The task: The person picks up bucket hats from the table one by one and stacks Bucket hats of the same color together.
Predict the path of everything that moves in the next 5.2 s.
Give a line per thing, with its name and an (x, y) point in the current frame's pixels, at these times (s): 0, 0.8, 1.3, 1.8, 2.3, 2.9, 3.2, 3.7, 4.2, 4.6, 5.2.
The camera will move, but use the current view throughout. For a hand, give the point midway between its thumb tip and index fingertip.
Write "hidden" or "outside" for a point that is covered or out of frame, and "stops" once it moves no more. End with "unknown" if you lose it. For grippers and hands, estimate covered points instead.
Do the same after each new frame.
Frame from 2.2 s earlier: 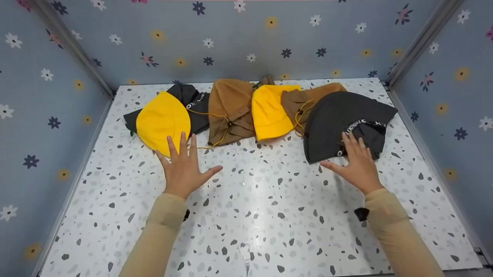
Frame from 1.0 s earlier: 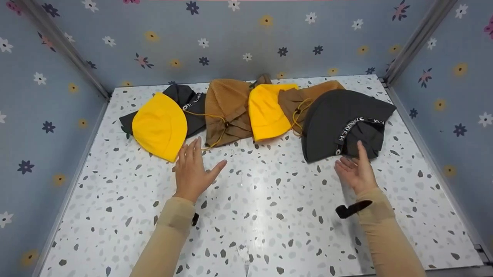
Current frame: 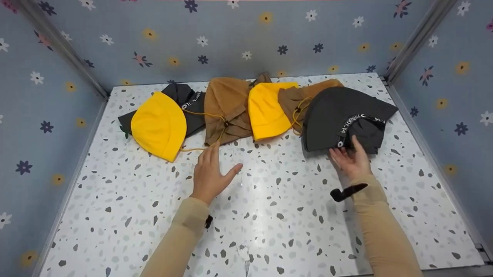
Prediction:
dark gray bucket hat with lettered band: (347, 119) (352, 119) (348, 120) (340, 118) (326, 118) (309, 122) (302, 124) (288, 132) (279, 137) (276, 142) (273, 141)
left hand: (225, 149) (239, 154) (237, 153) (236, 152) (242, 153) (248, 152) (249, 152) (250, 149) (244, 147) stops
right hand: (343, 136) (337, 134) (334, 132) (331, 127) (321, 129) (309, 129) (304, 132) (295, 141) (291, 145) stops

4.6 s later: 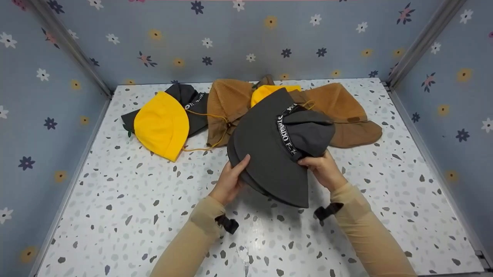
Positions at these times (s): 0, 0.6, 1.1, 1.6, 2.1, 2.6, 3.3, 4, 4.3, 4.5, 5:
dark gray bucket hat with lettered band: (278, 143) (275, 143) (272, 140) (265, 137) (257, 134) (251, 131) (253, 130) (262, 136) (264, 139) stops
left hand: (245, 150) (244, 148) (243, 150) (242, 151) (239, 151) (235, 147) (245, 149) (250, 153) (240, 149) (237, 148) (226, 143)
right hand: (292, 149) (294, 150) (294, 149) (292, 147) (295, 145) (295, 140) (290, 139) (289, 141) (292, 142) (295, 141) (302, 143)

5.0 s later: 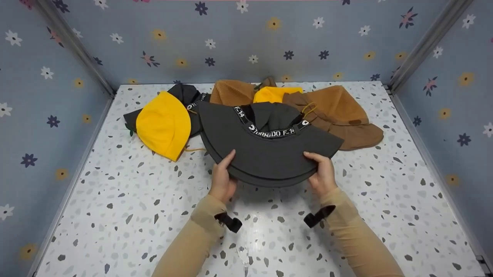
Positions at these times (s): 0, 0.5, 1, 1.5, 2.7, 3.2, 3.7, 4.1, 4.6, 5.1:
dark gray bucket hat with lettered band: (268, 142) (270, 147) (269, 148) (267, 151) (247, 169) (237, 173) (230, 182) (224, 185) (222, 187) (222, 188)
left hand: (227, 143) (215, 140) (212, 141) (214, 149) (180, 146) (169, 150) (167, 156) (163, 159) (162, 165) (162, 167)
right hand: (303, 145) (306, 144) (307, 143) (306, 143) (296, 144) (281, 154) (274, 161) (268, 165) (266, 170) (267, 171)

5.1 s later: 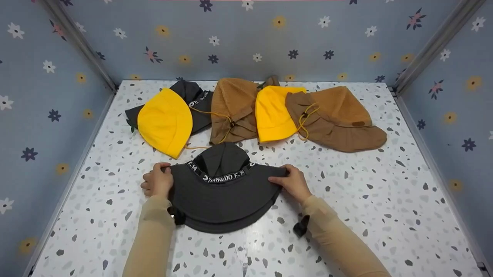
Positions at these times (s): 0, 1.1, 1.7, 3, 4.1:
left hand: (163, 164) (179, 161) (208, 156) (250, 161) (255, 165)
right hand: (268, 171) (267, 170) (298, 149) (327, 141) (323, 138)

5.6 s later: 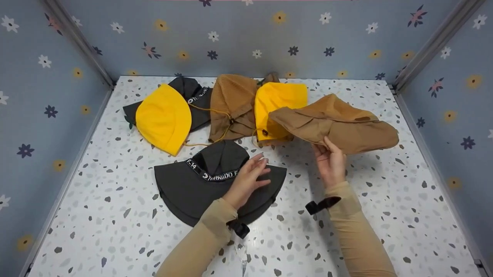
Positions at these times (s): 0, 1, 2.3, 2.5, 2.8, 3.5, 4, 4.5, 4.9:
brown bucket hat with fleece crown: (334, 126) (313, 129) (297, 128) (294, 128) (291, 129) (293, 136) (306, 144) (319, 153) (321, 160)
left hand: (259, 154) (266, 125) (266, 132) (265, 133) (265, 134) (264, 137) (270, 141) (279, 148) (277, 151)
right hand: (320, 131) (306, 138) (302, 143) (309, 140) (324, 136) (339, 136) (348, 142) (360, 149) (363, 153)

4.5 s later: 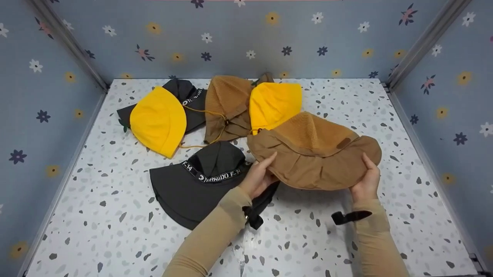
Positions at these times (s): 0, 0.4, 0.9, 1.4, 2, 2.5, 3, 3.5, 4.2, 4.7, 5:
brown bucket hat with fleece crown: (314, 152) (317, 159) (316, 166) (317, 171) stops
left hand: (274, 148) (272, 151) (259, 148) (255, 154) (251, 157) (249, 155) (248, 155) (247, 155) (233, 138) (225, 126) (225, 125)
right hand: (354, 147) (358, 152) (355, 158) unknown

